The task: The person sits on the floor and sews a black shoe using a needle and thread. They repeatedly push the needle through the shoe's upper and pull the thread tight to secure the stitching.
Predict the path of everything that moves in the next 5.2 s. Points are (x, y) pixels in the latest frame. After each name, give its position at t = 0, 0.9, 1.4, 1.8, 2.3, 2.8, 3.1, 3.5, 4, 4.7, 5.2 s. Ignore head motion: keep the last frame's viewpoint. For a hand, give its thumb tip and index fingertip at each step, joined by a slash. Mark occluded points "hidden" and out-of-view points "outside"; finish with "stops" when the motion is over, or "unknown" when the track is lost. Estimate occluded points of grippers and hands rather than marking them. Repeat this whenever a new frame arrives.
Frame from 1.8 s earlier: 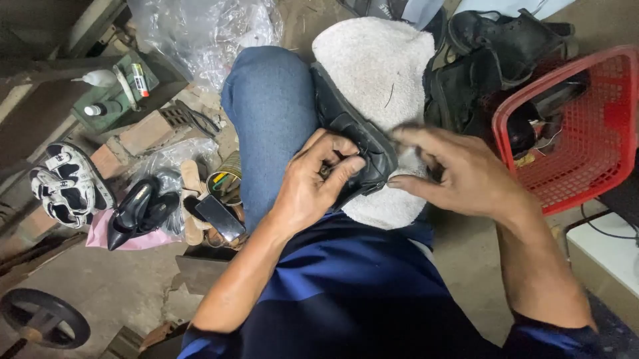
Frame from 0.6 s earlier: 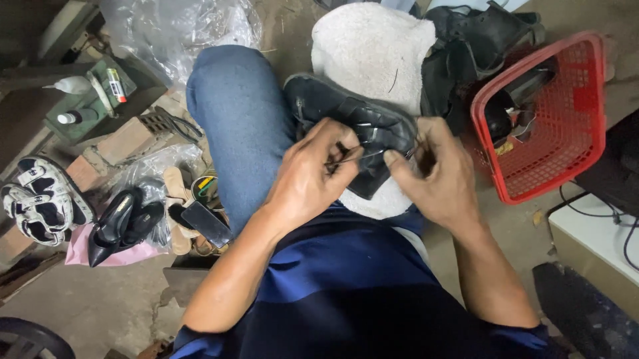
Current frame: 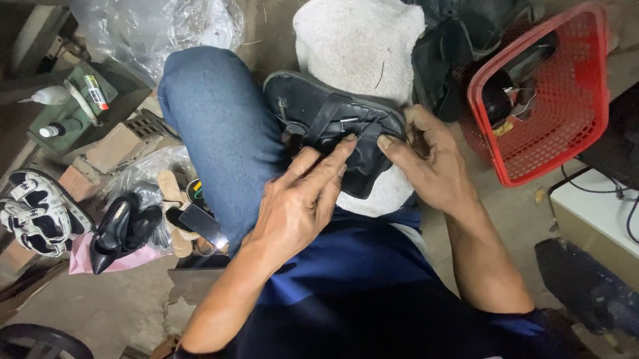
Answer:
black leather shoe: (341, 125) (339, 122) (338, 125) (338, 118) (338, 113) (276, 137) (276, 141) (286, 151) (289, 145) (266, 149) (277, 148)
sewing needle (awl): (349, 143) (349, 134) (343, 124) (347, 110) hidden hidden hidden (276, 143) (285, 130) (228, 169) (235, 161)
black thread: (411, 130) hidden hidden hidden hidden (329, 113) (347, 91) (333, 151) (312, 129) (359, 102) (239, 161)
left hand: (335, 170)/(349, 141) (329, 165)/(342, 138) (315, 161)/(331, 129) (316, 145)/(340, 112) (329, 136)/(348, 97) (240, 139)/(246, 134) (249, 142)/(255, 134) (269, 151)/(276, 154) (283, 144)/(284, 133) (232, 170)/(207, 193) (200, 175)/(202, 197)
right hand: (382, 138)/(398, 147) (374, 134)/(401, 148) (361, 136)/(385, 140) (361, 115)/(388, 124) (362, 113)/(387, 120) (406, 103)/(400, 114) (391, 96)/(390, 75) (358, 167)/(348, 166) (324, 146)/(308, 117) (284, 133)/(274, 105) (304, 168)/(290, 175)

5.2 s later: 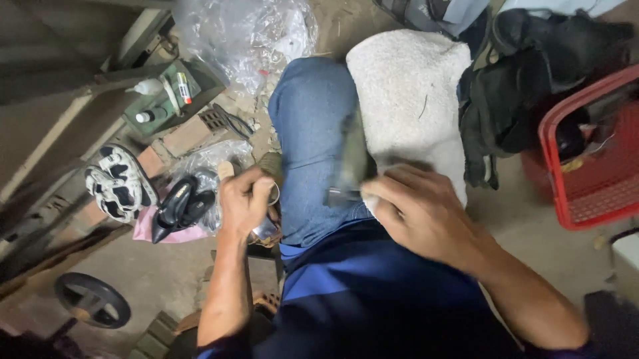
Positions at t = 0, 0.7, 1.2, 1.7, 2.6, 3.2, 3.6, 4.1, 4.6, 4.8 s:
black leather shoe: (351, 165) (360, 162) (397, 148) (402, 147) (401, 146) (377, 158) (385, 160) (372, 156) (394, 152) (398, 148)
sewing needle (awl): (305, 168) (324, 158) (368, 147) (391, 175) (399, 169) (386, 167) (377, 167) (366, 166) (381, 161) (391, 155)
black thread: (310, 170) (392, 154) (455, 160) (465, 164) (468, 164) (426, 161) (451, 143) (400, 155) (452, 148) (458, 151)
left hand: (270, 175)/(267, 195) (329, 163)/(326, 154) (364, 155)/(373, 143) (382, 165)/(375, 172) (390, 161)/(395, 155) (302, 211)/(313, 209) (289, 182)/(293, 180) (349, 162)/(353, 156) (388, 167)/(388, 143) (391, 161)/(395, 154)
right hand: (374, 187)/(359, 191) (367, 190)/(385, 138) (438, 165)/(443, 163) (435, 173)/(448, 173) (440, 174)/(448, 161) (393, 171)/(409, 166) (555, 123)/(562, 169) (484, 169)/(457, 161) (428, 190)/(437, 147) (435, 187)/(447, 149)

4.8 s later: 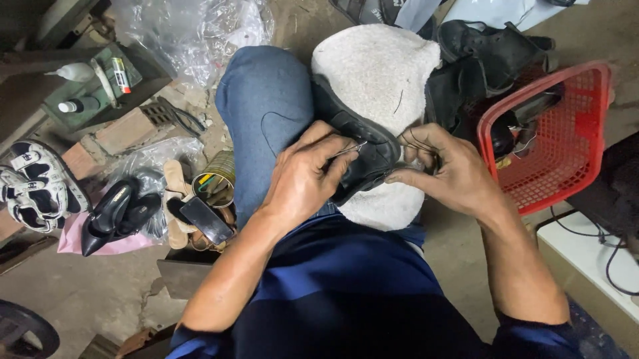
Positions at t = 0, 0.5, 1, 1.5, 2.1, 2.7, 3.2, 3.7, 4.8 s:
black leather shoe: (359, 142) (366, 143) (365, 137) (376, 149) (389, 157) (379, 152) (378, 152) (386, 152) (372, 153)
sewing needle (awl): (352, 148) (360, 155) (369, 156) (383, 171) (399, 156) (393, 187) (385, 198) (411, 186) hidden
black thread: (414, 145) (419, 152) (424, 154) (439, 148) (430, 172) (434, 165) (442, 166) (447, 166) (441, 154)
left hand: (353, 154)/(357, 147) (366, 149)/(365, 139) (372, 150)/(377, 141) (375, 150)/(375, 151) (397, 134)/(400, 140) (403, 194)/(422, 149) (377, 198)/(404, 159) (418, 162)/(417, 158) (395, 205)/(391, 213)
right hand: (394, 180)/(405, 143) (394, 175)/(411, 153) (393, 176)/(413, 145) (404, 181)/(432, 138) (413, 177)/(425, 168) (428, 176)/(429, 168) (435, 176)/(436, 171) (440, 179)/(442, 181) (443, 189)/(429, 165)

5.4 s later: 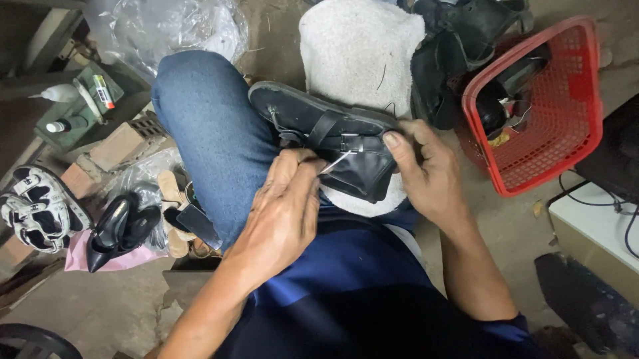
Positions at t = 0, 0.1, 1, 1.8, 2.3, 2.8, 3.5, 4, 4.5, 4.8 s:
black leather shoe: (334, 135) (332, 133) (331, 131) (331, 123) (329, 105) (331, 108) (272, 133) (285, 146) stops
sewing needle (awl): (336, 162) (347, 156) (362, 146) (334, 112) (333, 94) (337, 96) (299, 114) (271, 127) (284, 125) (275, 129)
black thread: hidden hidden hidden hidden hidden hidden (318, 105) (319, 122) (327, 118) (315, 116)
left hand: (313, 183)/(331, 170) (328, 186)/(339, 148) (346, 180)/(359, 148) (299, 144)/(320, 112) (303, 126)/(321, 97) (310, 118)/(333, 90) (233, 124)/(244, 121) (260, 133)/(269, 131) (279, 134)/(281, 127) (264, 143)/(273, 130)
right hand: (392, 131)/(387, 131) (393, 138)/(388, 135) (396, 135)/(386, 134) (344, 132)/(370, 128) (341, 95)/(356, 92) (343, 103)/(357, 90) (413, 73)/(432, 73) (333, 128)/(324, 119) (339, 132)/(331, 122) (327, 133)/(304, 123)

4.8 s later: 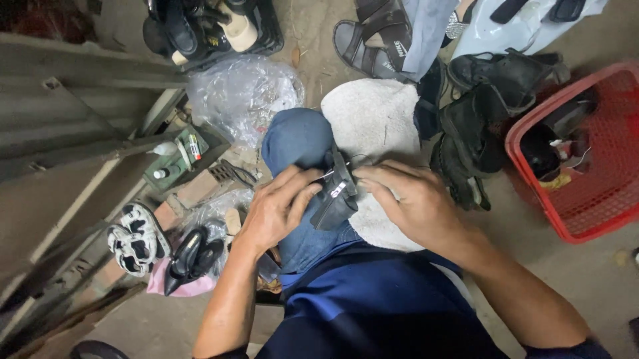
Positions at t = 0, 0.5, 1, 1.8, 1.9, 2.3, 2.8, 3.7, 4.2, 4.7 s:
black leather shoe: (335, 189) (350, 186) (349, 192) (338, 196) (334, 196) (327, 203) (316, 204) (346, 195) (367, 185) (398, 188)
sewing needle (awl): (326, 176) (347, 169) (342, 175) hidden hidden hidden hidden (319, 181) (308, 177) (396, 152)
black thread: (357, 166) hidden hidden hidden hidden hidden (410, 162) (395, 184) (409, 165) (437, 164)
left hand: (317, 187)/(324, 177) (325, 178)/(340, 169) (341, 174)/(340, 183) (325, 186)/(306, 204) (320, 187)/(299, 210) (310, 192)/(286, 214) (247, 222)/(249, 245) (300, 169)/(316, 206) (318, 180)/(318, 177) (393, 153)/(395, 138)
right hand: (367, 179)/(348, 171) (388, 182)/(367, 171) (371, 173)/(366, 166) (365, 178)/(324, 180) (354, 177)/(318, 182) (343, 198)/(311, 190) (328, 212)/(289, 188) (476, 176)/(473, 196) (395, 192)/(398, 161) (417, 181)/(416, 156)

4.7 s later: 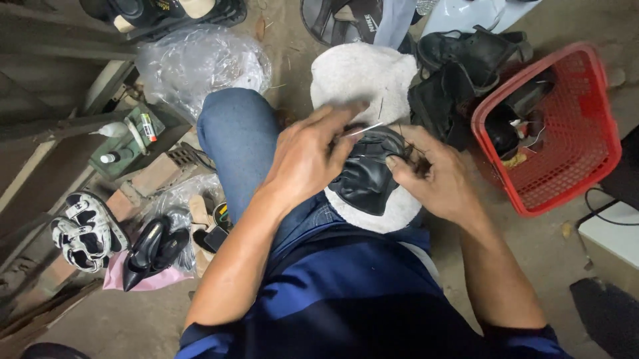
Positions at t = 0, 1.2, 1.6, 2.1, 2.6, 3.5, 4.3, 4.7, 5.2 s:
black leather shoe: (365, 168) (367, 166) (365, 163) (366, 164) (345, 152) (318, 160) (340, 156) (345, 153) (355, 150)
sewing needle (awl): (363, 130) (362, 151) (364, 148) (366, 158) hidden hidden (356, 145) (356, 177) (353, 122)
black thread: (404, 143) (404, 148) (409, 149) (402, 141) (398, 144) (393, 142) (365, 117) (379, 119) (366, 107)
left hand: (360, 131)/(362, 114) (348, 139)/(341, 152) (350, 134)/(351, 140) (351, 132)/(353, 137) (281, 177)/(285, 182) (279, 154)/(286, 162) (350, 144)/(346, 138) (353, 185)/(355, 153) (347, 120)/(341, 114)
right hand: (385, 160)/(383, 135) (384, 161)/(384, 136) (384, 156)/(383, 135) (388, 158)/(386, 136) (372, 146)/(381, 131) (485, 125)/(497, 158) (339, 195)/(371, 176) (385, 174)/(389, 163) (389, 165)/(371, 150)

